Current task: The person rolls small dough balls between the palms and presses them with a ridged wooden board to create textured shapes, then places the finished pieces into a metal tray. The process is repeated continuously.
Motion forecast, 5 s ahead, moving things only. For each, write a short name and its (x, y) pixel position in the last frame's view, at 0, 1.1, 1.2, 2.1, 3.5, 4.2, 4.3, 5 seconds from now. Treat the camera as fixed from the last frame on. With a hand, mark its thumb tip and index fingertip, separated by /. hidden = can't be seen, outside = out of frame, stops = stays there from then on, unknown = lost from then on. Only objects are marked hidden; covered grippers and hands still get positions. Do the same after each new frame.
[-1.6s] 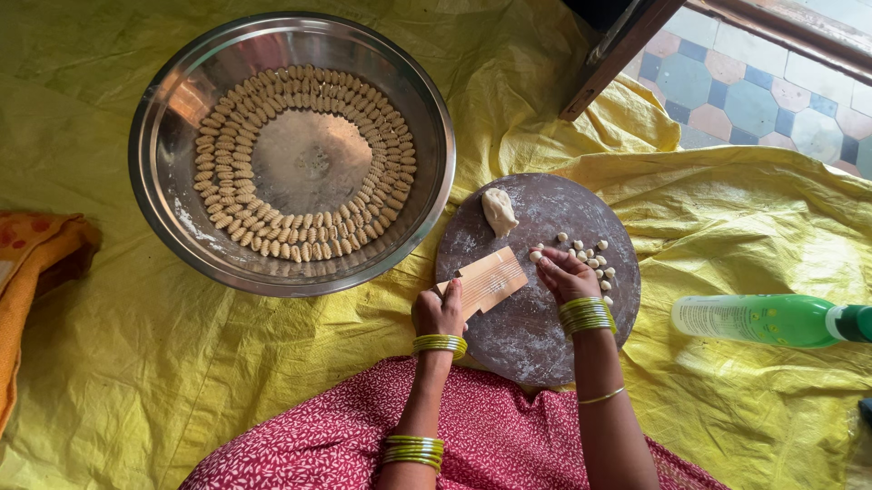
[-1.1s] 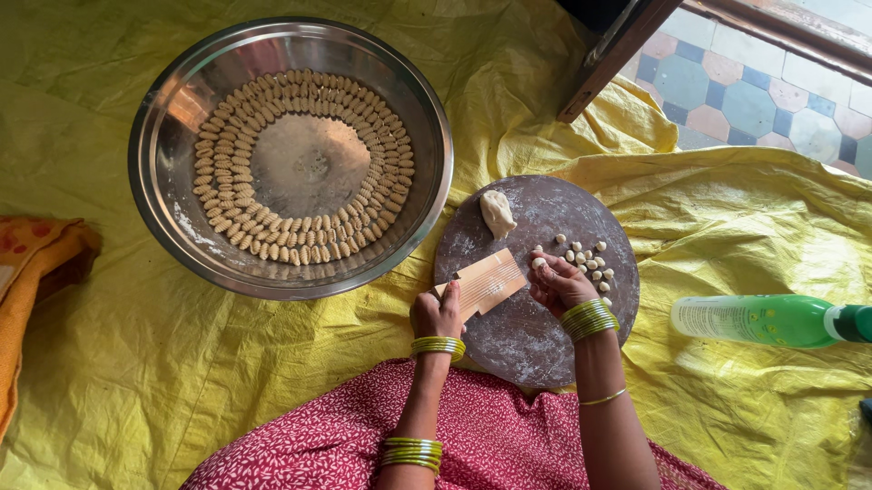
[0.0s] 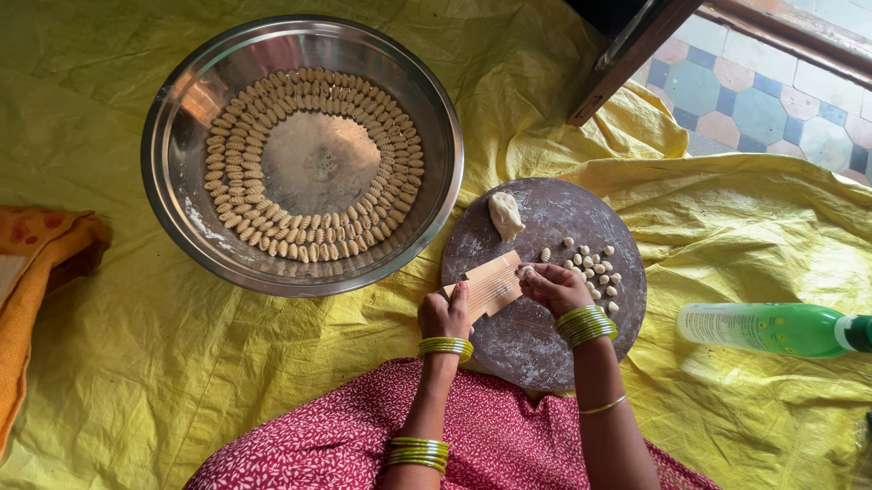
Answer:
small dough ball: (526, 272) (478, 285) (478, 283) (479, 280) (496, 278) stops
right hand: (531, 272)/(522, 266) (486, 289)/(491, 289) (481, 287)/(497, 287) (480, 282)/(506, 299) (499, 275)/(517, 289) (522, 279)/(521, 277) (530, 273)/(518, 274) (489, 291)/(512, 271)

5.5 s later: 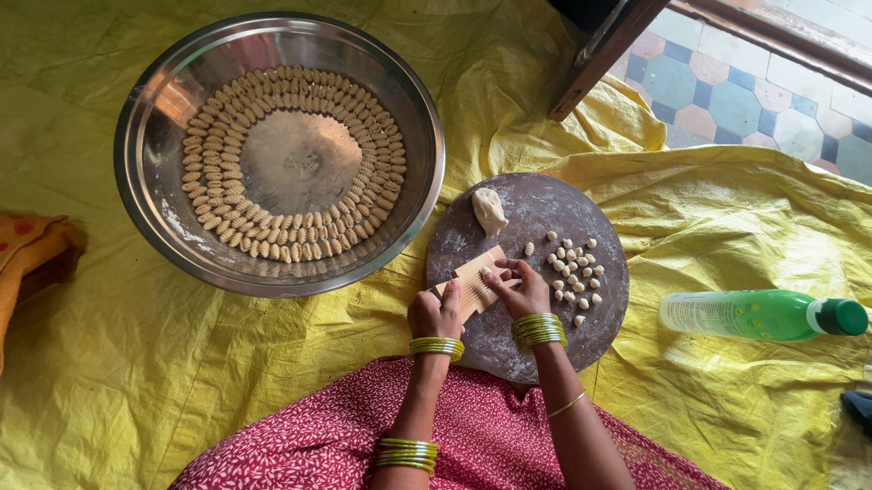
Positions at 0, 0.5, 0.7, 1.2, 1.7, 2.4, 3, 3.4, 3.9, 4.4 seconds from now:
small dough ball: (486, 274) (496, 268) (515, 251) (515, 235) stops
right hand: (487, 279)/(500, 267) (492, 272)/(500, 271) (516, 251)/(514, 256) (546, 233)/(545, 229) (539, 249)/(532, 238) (529, 250)/(518, 240) (539, 244)/(519, 237) (528, 254)/(521, 240) (528, 257)/(519, 242) (525, 253)/(520, 232)

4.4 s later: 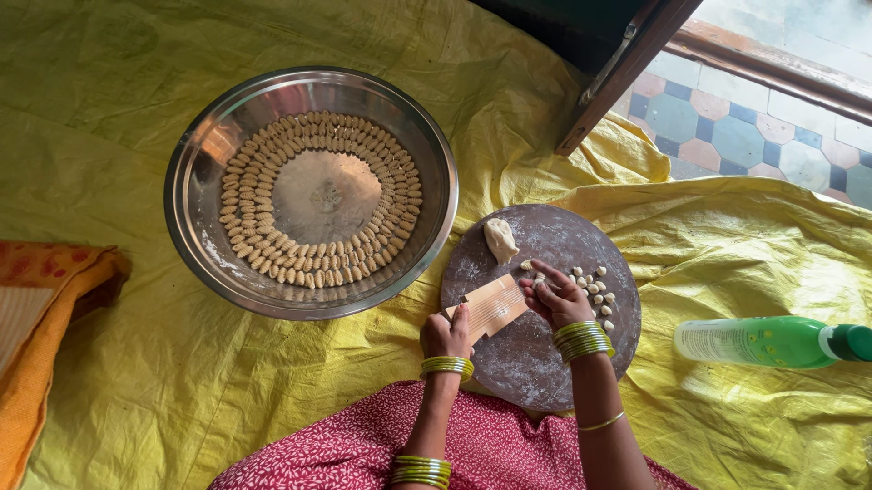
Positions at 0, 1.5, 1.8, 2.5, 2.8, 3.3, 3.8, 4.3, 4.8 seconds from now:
small dough ball: (538, 278) (550, 274) (552, 275) (544, 276) (549, 278) (554, 277) (560, 279) (544, 275) (543, 279)
right hand: (541, 283)/(536, 264) (555, 278)/(553, 271) (559, 278)/(558, 271) (556, 279)/(551, 271) (552, 282)/(555, 266) (558, 279)/(554, 270) (565, 278)/(562, 274) (551, 281)/(549, 272) (551, 282)/(551, 266)

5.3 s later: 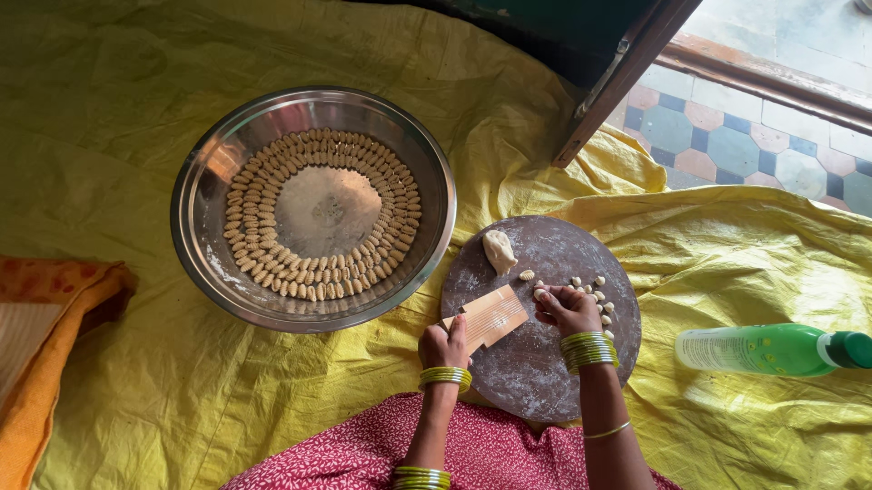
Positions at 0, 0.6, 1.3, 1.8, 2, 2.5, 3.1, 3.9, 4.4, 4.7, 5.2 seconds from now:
small dough ball: (538, 293) (526, 298) (507, 317) (497, 326) (494, 328) (490, 327) (488, 327) (490, 328) (495, 325) stops
right hand: (544, 292)/(538, 290) (534, 299)/(528, 290) (509, 316)/(503, 307) (505, 320)/(503, 311) (499, 322)/(497, 315) (493, 327)/(493, 316) (484, 331)/(504, 335) (492, 325)/(501, 339) (497, 321)/(508, 336) (501, 321)/(510, 335) (508, 322)/(520, 327)

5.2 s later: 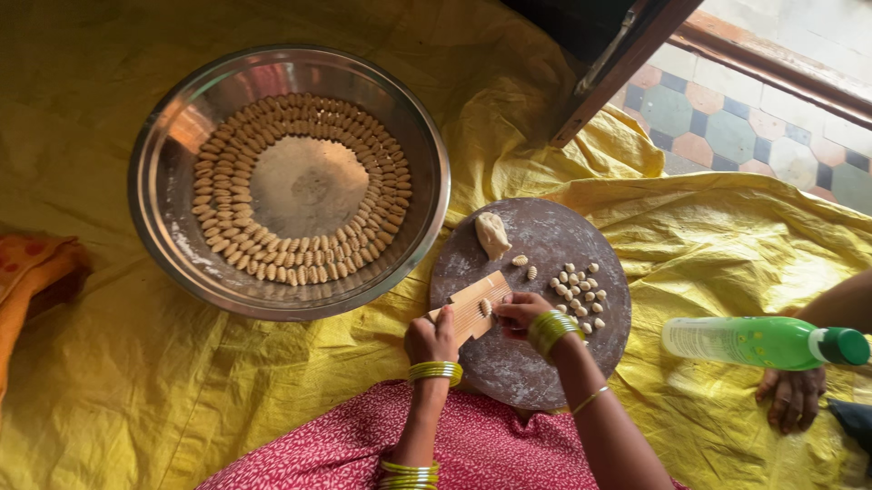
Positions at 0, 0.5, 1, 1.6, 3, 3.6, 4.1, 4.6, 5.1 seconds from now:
small dough ball: (485, 308) (484, 303) (486, 300) (487, 301) (495, 263) stops
right hand: (494, 305)/(507, 311) (507, 287)/(511, 304) (484, 309)/(503, 303) (499, 294)/(503, 293) (556, 276)/(555, 275) (503, 308)/(499, 304) (492, 319)/(495, 307) (498, 306)/(506, 299) (488, 326)/(490, 301)

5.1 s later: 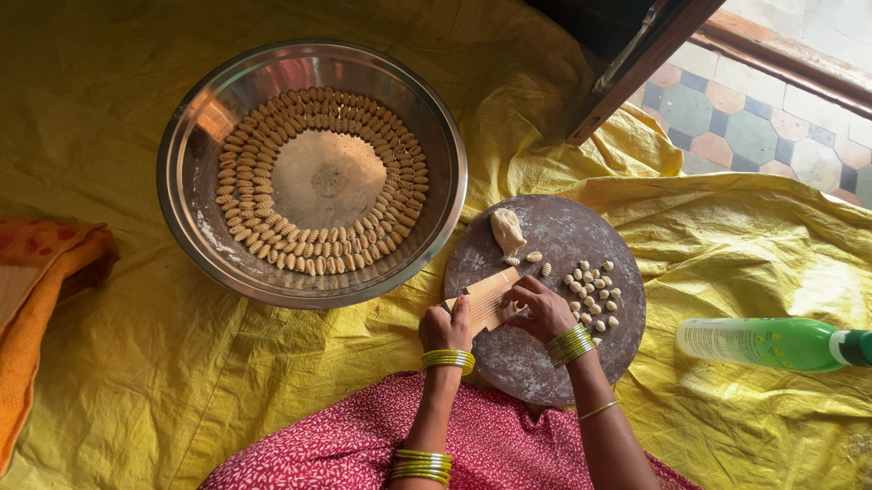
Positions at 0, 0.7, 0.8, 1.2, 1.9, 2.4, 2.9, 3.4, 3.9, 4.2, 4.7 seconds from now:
small dough ball: (511, 310) (505, 312) (503, 310) (509, 310) (510, 311) (509, 310) (525, 299) (505, 305) (556, 277) (571, 278) hidden
left hand: (464, 295)/(461, 320) (463, 293)/(461, 320) (462, 293)/(462, 318) (463, 294)/(460, 319) (463, 295)/(460, 318) (460, 295)/(459, 313) (460, 294)/(455, 311) (460, 294)/(457, 311) (477, 298)/(473, 320) (500, 309)/(487, 321) (492, 308)/(480, 323)
right hand: (503, 326)/(505, 301) (502, 321)/(505, 303) (503, 314)/(507, 309) (501, 322)/(507, 302) (500, 326)/(515, 302) (503, 320)/(508, 301) (523, 301)/(518, 292) (507, 309)/(503, 297) (553, 281)/(557, 276) (574, 275)/(577, 268) (575, 285)/(591, 264)

